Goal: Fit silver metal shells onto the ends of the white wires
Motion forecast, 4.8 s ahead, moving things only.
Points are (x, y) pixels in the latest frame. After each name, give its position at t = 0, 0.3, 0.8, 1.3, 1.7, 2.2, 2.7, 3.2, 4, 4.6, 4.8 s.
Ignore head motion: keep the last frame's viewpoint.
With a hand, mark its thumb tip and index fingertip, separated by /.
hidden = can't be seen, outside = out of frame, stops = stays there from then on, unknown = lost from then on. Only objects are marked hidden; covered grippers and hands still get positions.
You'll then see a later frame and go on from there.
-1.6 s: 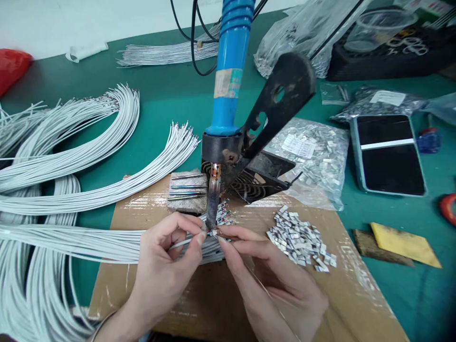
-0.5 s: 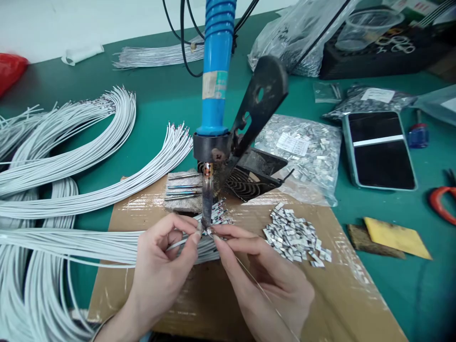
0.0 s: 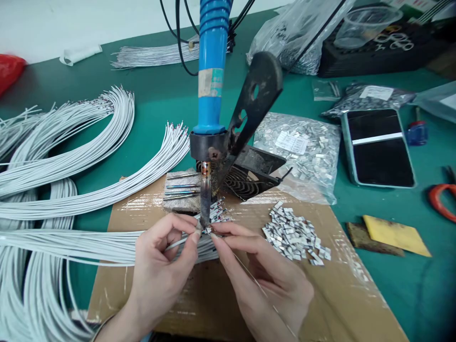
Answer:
thin solder wire: (258, 285) (258, 284) (258, 286) (261, 293) (256, 286) (254, 284) (256, 286) (257, 287) (269, 308) (270, 317) (270, 317)
white wire: (104, 264) (103, 263) (102, 265) (100, 272) (104, 267) (105, 263) (105, 263) (105, 266) (100, 283) stops
silver metal shell: (208, 230) (209, 230) (208, 231) (207, 230) (208, 230) (207, 230) (207, 230) (207, 230) (210, 268) (209, 272) (209, 272)
left hand: (196, 229)/(198, 240) (196, 229)/(198, 238) (197, 231)/(198, 240) (194, 234)/(197, 241) (197, 235)/(200, 244) (195, 236)/(201, 243) (193, 237)/(200, 245) (194, 234)/(197, 243) (205, 273)/(201, 280) (199, 276)/(199, 289) (200, 279)/(200, 290)
right hand: (219, 239)/(216, 247) (218, 239)/(217, 245) (218, 241)/(217, 249) (222, 245)/(223, 254) (220, 242)/(219, 249) (218, 241)/(216, 246) (219, 242)/(218, 248) (219, 243)/(218, 251) (217, 252)/(220, 281) (216, 258)/(218, 284) (217, 257)/(219, 287)

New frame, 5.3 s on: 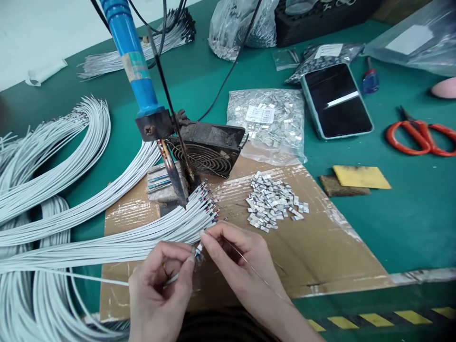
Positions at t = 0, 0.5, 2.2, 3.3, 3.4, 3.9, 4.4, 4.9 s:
thin solder wire: (254, 271) (251, 270) (313, 278) (264, 272) (264, 272) (265, 271) (273, 276) (277, 280)
white wire: (96, 278) (96, 276) (106, 308) (97, 305) stops
silver metal shell: (199, 248) (199, 247) hidden (210, 287) (211, 287) (207, 298) hidden hidden
silver metal shell: hidden hidden (262, 229) (215, 260) (215, 261) (216, 265) (219, 270) (221, 273)
left hand: (191, 254)/(192, 265) (192, 251)/(190, 259) (224, 307)/(228, 324) (220, 262)/(207, 270) (220, 262)/(207, 274) (216, 260)/(210, 280) (214, 265)/(212, 288) (213, 271)/(219, 291)
right hand: (203, 234)/(210, 259) (205, 233)/(208, 256) (266, 232)/(262, 229) (215, 257)/(208, 261) (215, 258)/(209, 263) (214, 262)/(209, 264) (217, 266)/(214, 272) (222, 271)/(218, 278)

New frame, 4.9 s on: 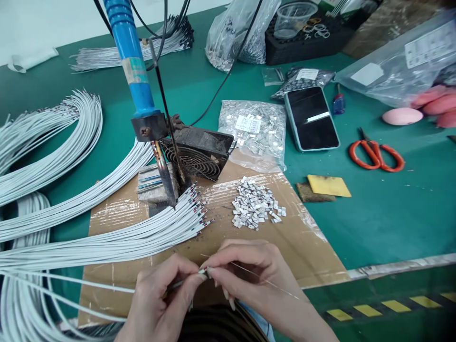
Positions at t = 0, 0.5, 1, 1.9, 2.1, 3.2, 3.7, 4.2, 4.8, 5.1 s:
thin solder wire: (255, 276) (257, 281) (237, 288) (257, 269) (251, 271) (240, 269) (239, 267) (241, 267) (246, 272) (248, 272)
silver metal shell: (206, 271) (205, 264) (195, 253) (210, 253) (203, 258) (200, 260) stops
left hand: (198, 270)/(202, 288) (191, 272)/(208, 269) (195, 250)/(193, 261) (197, 245)/(190, 265) (195, 244)/(188, 264) (197, 246)/(187, 261) (201, 250)/(188, 267) (200, 250)/(187, 265) (201, 250)/(188, 269) (204, 255)/(187, 273)
right hand: (206, 269)/(202, 275) (209, 266)/(206, 278) (201, 262)/(192, 265) (211, 247)/(201, 247) (202, 254)/(196, 255) (200, 257)/(192, 253) (202, 256)/(194, 254) (196, 257)/(190, 254) (198, 259)/(190, 260) (199, 258)/(196, 271)

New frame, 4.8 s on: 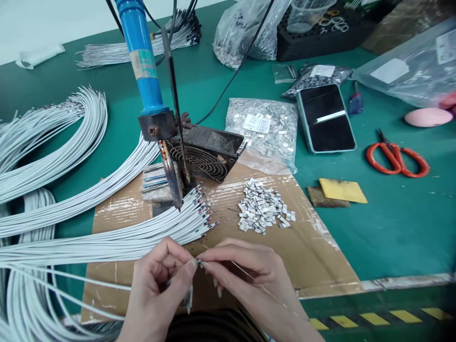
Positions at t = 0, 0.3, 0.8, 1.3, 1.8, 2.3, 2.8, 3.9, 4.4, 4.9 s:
thin solder wire: (254, 279) (255, 279) (249, 266) (254, 284) (241, 286) (247, 284) (252, 270) (254, 275) (255, 275) (251, 277)
silver metal shell: (201, 263) (202, 266) (206, 262) (201, 254) (198, 250) (199, 253) (201, 258) (205, 262) (206, 261) (201, 262)
left hand: (207, 255)/(193, 273) (209, 259)/(191, 276) (203, 251)/(188, 269) (189, 265)/(207, 262) (200, 241)/(192, 258) (206, 245)/(192, 261) (203, 249)/(188, 262) (201, 255)/(191, 264) (202, 254)/(192, 265) (205, 253)/(193, 267)
right hand: (203, 263)/(194, 264) (204, 262)/(200, 275) (205, 255)/(198, 249) (205, 254)/(194, 261) (201, 252)/(193, 256) (207, 255)/(190, 262) (202, 254)/(194, 254) (206, 257)/(199, 256) (208, 257)/(200, 255) (201, 259)/(195, 256)

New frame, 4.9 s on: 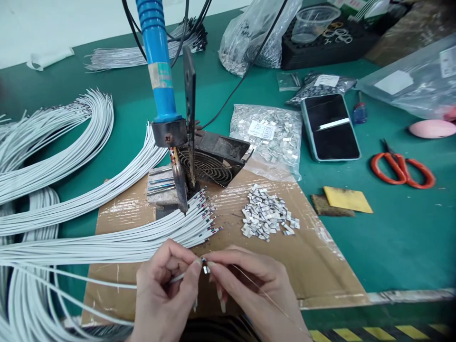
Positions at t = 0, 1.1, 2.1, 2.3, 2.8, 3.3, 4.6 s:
thin solder wire: (256, 285) (269, 281) (262, 282) (262, 282) (237, 246) (246, 265) (234, 254)
white wire: (87, 308) (86, 306) (90, 302) (91, 301) (93, 299) (85, 288) (84, 285)
white wire: (96, 281) (95, 280) (99, 276) (99, 276) (100, 277) (93, 275) (90, 269)
silver metal shell: (206, 268) (215, 257) (204, 254) (204, 255) (209, 246) (197, 223) (191, 215)
left hand: (210, 258)/(197, 272) (204, 250)/(190, 263) (203, 257)/(195, 262) (202, 257)/(195, 265) (199, 249)/(194, 257) (189, 227)/(187, 233) (181, 217)/(179, 226)
right hand: (206, 264)/(199, 262) (220, 251)/(216, 253) (209, 251)/(201, 246) (209, 251)/(201, 248) (237, 240)/(210, 233) (222, 231)/(221, 247) (209, 224)/(213, 241)

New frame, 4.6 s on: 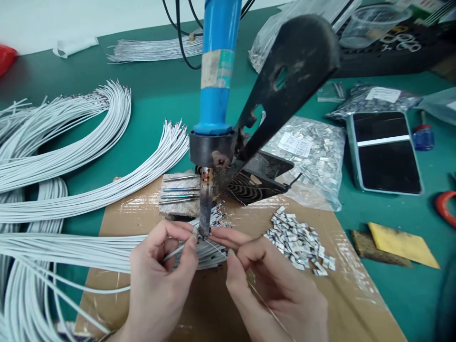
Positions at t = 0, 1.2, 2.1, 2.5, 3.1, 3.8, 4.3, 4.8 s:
thin solder wire: (262, 301) (273, 311) (270, 307) (268, 307) (268, 306) (266, 304) stops

